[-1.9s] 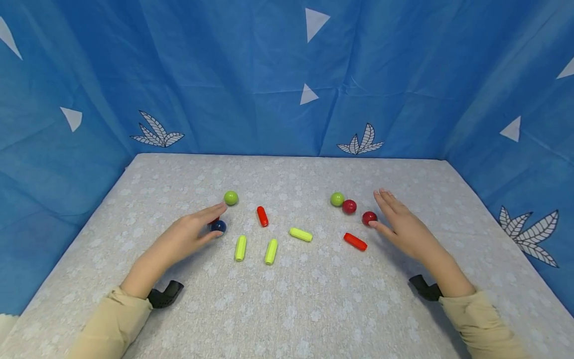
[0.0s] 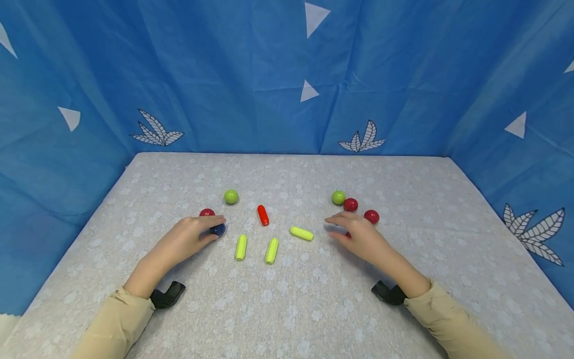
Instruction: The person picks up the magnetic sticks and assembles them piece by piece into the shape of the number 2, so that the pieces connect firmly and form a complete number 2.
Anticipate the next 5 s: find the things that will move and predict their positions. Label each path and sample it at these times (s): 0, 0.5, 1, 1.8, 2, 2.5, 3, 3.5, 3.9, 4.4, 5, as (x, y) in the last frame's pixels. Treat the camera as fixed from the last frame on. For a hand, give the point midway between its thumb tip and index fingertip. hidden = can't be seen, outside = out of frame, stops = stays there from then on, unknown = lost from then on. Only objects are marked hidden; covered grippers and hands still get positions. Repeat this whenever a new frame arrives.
blue magnetic ball: (218, 229) (218, 230) (218, 229) (247, 211) (270, 207) (281, 214) (285, 221) (287, 221) (287, 220) (289, 222) (292, 227)
yellow magnetic stick: (301, 233) (301, 232) (301, 232) (297, 231) (295, 236) (293, 242) (291, 244) (289, 245) (290, 244) (289, 244) (291, 249)
left hand: (218, 230) (219, 231) (218, 231) (249, 214) (269, 210) (280, 213) (284, 218) (285, 219) (285, 218) (287, 221) (289, 224)
right hand: (328, 231) (299, 236) (295, 236) (293, 235) (290, 238) (290, 241) (289, 243) (288, 243) (288, 242) (288, 244) (288, 237)

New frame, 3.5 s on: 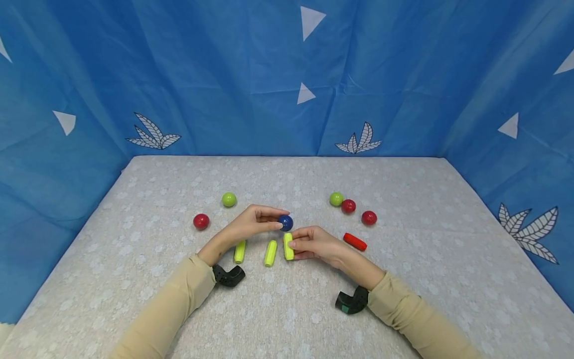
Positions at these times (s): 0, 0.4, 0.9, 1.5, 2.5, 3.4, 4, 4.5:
blue magnetic ball: (285, 222) (286, 222) (287, 224) (290, 229) (296, 231) stops
red magnetic ball: (201, 221) (201, 221) (201, 221) (201, 221) (200, 221) (206, 217) (221, 216) (245, 228)
left hand: (284, 221) (283, 220) (285, 222) (287, 226) (198, 221) (209, 221) (223, 220) (246, 231)

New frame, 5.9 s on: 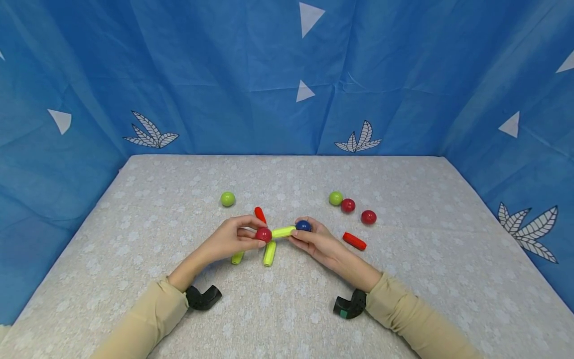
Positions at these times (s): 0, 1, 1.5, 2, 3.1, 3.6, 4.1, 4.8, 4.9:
yellow magnetic stick: (283, 232) (277, 231) stops
red magnetic ball: (264, 235) (256, 231) stops
red magnetic stick: (354, 240) (354, 240) (354, 240) (354, 240) (345, 241) (319, 244) (300, 256) (294, 257) (294, 257)
right hand: (294, 230) (285, 230) (284, 232) (289, 227) (339, 238) (314, 237) (294, 251) stops

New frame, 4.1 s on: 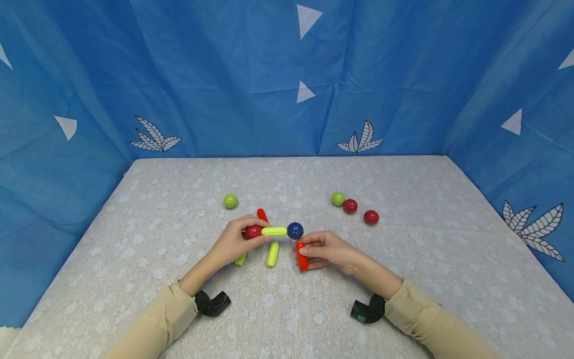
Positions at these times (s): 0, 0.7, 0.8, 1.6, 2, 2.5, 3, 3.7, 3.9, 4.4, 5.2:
blue magnetic ball: (295, 230) (296, 234) (296, 234) (297, 237) (297, 238) (295, 238) (294, 238) (289, 240) (288, 238) stops
yellow magnetic stick: (274, 231) (275, 234) (275, 234) (276, 236) (276, 238) (275, 238) (273, 238) (268, 242) stops
red magnetic stick: (302, 256) (296, 258) (296, 258) (296, 260) (296, 261) (295, 261) (294, 261) (290, 262) stops
left hand: (267, 235) (270, 238) (270, 238) (271, 240) (272, 242) stops

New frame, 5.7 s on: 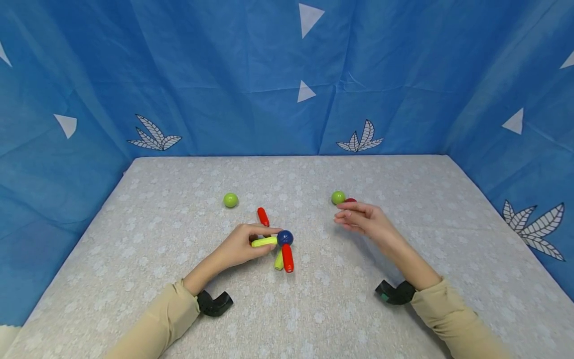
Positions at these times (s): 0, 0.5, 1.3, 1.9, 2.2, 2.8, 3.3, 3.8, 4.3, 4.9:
blue magnetic ball: (285, 238) (285, 240) (285, 238) (285, 236) (285, 235) (285, 236) (286, 240) (288, 243) (297, 236) (308, 230)
yellow magnetic stick: (265, 241) (265, 242) (264, 241) (264, 240) (264, 239) (264, 239) (266, 242) (268, 245) (276, 239) (289, 233)
red magnetic stick: (288, 258) (288, 261) (288, 259) (288, 258) (288, 257) (289, 257) (289, 260) (291, 263) (299, 258) (310, 250)
red magnetic ball: (371, 216) (371, 216) (346, 221) (312, 256) (302, 275) (294, 282) (292, 284) (294, 287) (302, 281) (312, 272)
left hand: (277, 242) (276, 243) (276, 242) (276, 240) (276, 239) (276, 239) (278, 243) (282, 246) (289, 240) (298, 233)
right hand: (342, 211) (369, 214) (345, 219) (308, 255) (297, 272) (290, 278) (292, 255) (291, 253) (298, 247) (309, 240)

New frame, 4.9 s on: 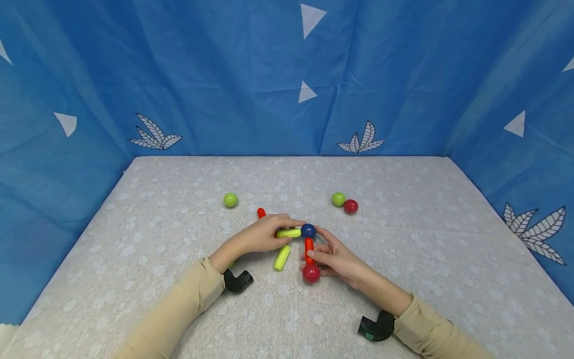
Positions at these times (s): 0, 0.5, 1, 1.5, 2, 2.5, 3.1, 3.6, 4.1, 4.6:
yellow magnetic stick: (283, 257) (283, 257) (282, 258) (284, 257) (286, 272) (291, 274) (290, 270) (288, 266) stops
left hand: (298, 234) (298, 234) (283, 248) (281, 263) (285, 277) (291, 280) (290, 277) (289, 271) stops
right hand: (309, 241) (311, 239) (310, 239) (310, 239) (311, 239) (311, 239) (312, 238) (308, 246) (302, 264) (301, 266)

